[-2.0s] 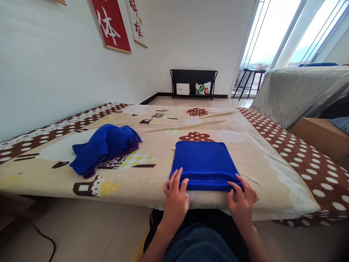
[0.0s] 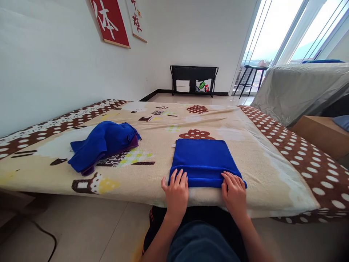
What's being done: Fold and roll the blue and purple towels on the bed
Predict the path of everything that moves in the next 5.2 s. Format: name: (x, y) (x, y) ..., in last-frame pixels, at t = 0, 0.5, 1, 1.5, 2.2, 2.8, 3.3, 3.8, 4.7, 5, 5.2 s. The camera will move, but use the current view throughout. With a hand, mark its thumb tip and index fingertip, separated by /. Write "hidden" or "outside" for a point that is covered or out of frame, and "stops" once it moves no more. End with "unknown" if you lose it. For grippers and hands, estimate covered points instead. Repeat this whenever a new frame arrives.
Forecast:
left hand: (188, 179)/(191, 172) (188, 177)/(187, 168) (201, 180)/(205, 171) (181, 176)/(184, 168) (172, 183)/(173, 180) (171, 179)/(174, 173) (195, 185)/(202, 176) (205, 185)/(209, 176) (202, 179)/(205, 170) (195, 173)/(193, 165) (182, 172)/(182, 163)
right hand: (224, 182)/(219, 174) (224, 177)/(225, 169) (210, 179)/(206, 172) (230, 179)/(227, 169) (241, 187)/(239, 182) (241, 181)/(240, 176) (221, 185)/(216, 176) (212, 186)/(204, 177) (207, 179)/(201, 172) (211, 172)/(210, 165) (220, 172)/(219, 165)

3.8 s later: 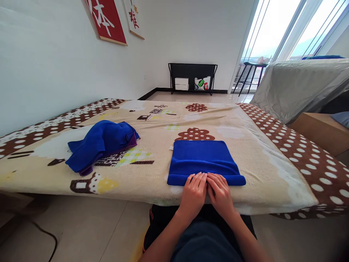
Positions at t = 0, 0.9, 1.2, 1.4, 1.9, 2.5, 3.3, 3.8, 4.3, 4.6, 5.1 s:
left hand: (204, 184)/(208, 174) (201, 178)/(205, 168) (194, 172)/(192, 163) (181, 170)/(181, 162) (172, 174)/(175, 169) (170, 180)/(173, 174) (180, 182)/(189, 173) (185, 177)/(184, 169) (203, 179)/(205, 169) (186, 173)/(184, 165) (202, 173)/(202, 166)
right hand: (211, 184)/(203, 176) (206, 178)/(200, 170) (210, 170)/(209, 163) (219, 170)/(218, 163) (237, 178)/(236, 170) (239, 181)/(236, 173) (229, 181)/(224, 173) (225, 177)/(224, 168) (207, 179)/(205, 168) (222, 172)/(222, 164) (207, 173)/(205, 165)

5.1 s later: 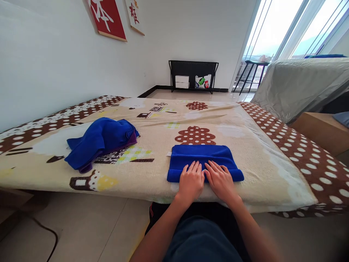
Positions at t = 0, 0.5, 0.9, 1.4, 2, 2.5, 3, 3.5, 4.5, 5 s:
left hand: (202, 172)/(202, 165) (178, 168)/(180, 161) (170, 183)/(177, 175) (167, 179)/(173, 172) (201, 177)/(204, 169) (179, 169)/(181, 166) (192, 167)/(190, 162) (202, 171)/(203, 164) (176, 165)/(179, 157) (173, 178)/(181, 169)
right hand: (207, 172)/(205, 164) (228, 167)/(226, 159) (240, 183)/(237, 174) (242, 182)/(237, 176) (213, 178)/(207, 168) (223, 173)/(223, 166) (215, 167)/(215, 161) (207, 169)/(203, 164) (227, 169)/(224, 159) (234, 181)/(229, 170)

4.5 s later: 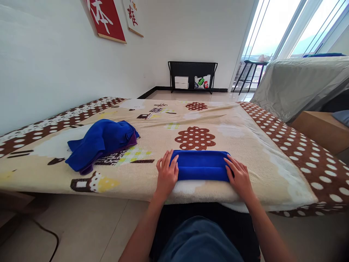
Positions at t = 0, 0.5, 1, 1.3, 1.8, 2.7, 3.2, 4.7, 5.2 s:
blue towel: (201, 165) (201, 165) (202, 166) (200, 175) (201, 169) (201, 172) (200, 169) (199, 161) (199, 159)
left hand: (176, 165)/(179, 157) (173, 178)/(181, 169) (173, 178)/(180, 172) (170, 181)/(177, 178) (202, 175)/(201, 166) (166, 185)/(177, 173) (167, 175)/(175, 167) (185, 166)/(184, 155) (174, 164)/(174, 155)
right hand: (226, 168)/(224, 159) (234, 181)/(229, 170) (232, 176)/(227, 173) (233, 179)/(227, 180) (204, 173)/(202, 166) (235, 185)/(231, 173) (233, 177)/(227, 168) (217, 166)/(215, 156) (225, 165)/(223, 156)

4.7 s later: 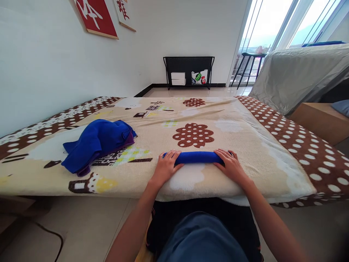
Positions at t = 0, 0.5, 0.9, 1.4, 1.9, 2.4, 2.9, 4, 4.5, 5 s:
blue towel: (198, 157) (198, 156) (217, 136) (211, 134) (236, 128) (297, 118) (299, 103) (262, 129) stops
left hand: (183, 163)/(182, 152) (172, 162)/(173, 153) (193, 169)/(191, 159) (210, 176)/(205, 167) (213, 180)/(210, 162) (212, 178)/(211, 167) (212, 176)/(212, 166) (132, 151)/(132, 145) (106, 152)/(106, 151) (113, 147)/(108, 147)
right hand: (215, 162)/(214, 152) (224, 160)/(221, 152) (232, 119)/(233, 113) (204, 113)/(210, 106) (236, 105)/(244, 98) (317, 74)/(330, 80) (312, 76)/(341, 72) (273, 144)/(280, 138) stops

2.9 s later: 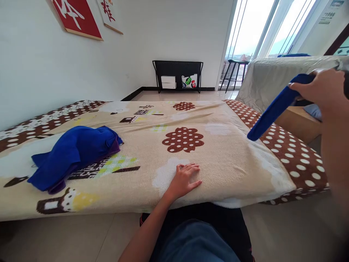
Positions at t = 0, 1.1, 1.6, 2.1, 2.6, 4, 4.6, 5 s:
blue towel: (276, 108) (247, 132) stops
blue towel: (74, 152) (74, 152) (70, 150) (68, 150) (70, 149) (190, 154) (198, 154) (200, 159)
left hand: (202, 182)/(201, 172) (117, 161)/(117, 154) (86, 164)/(86, 162) (95, 157)/(89, 158) (106, 131)/(106, 139) (139, 144)/(137, 143) (135, 138)/(135, 138) (122, 159)/(124, 154)
right hand: (284, 85)/(307, 82) (258, 146)/(264, 140) stops

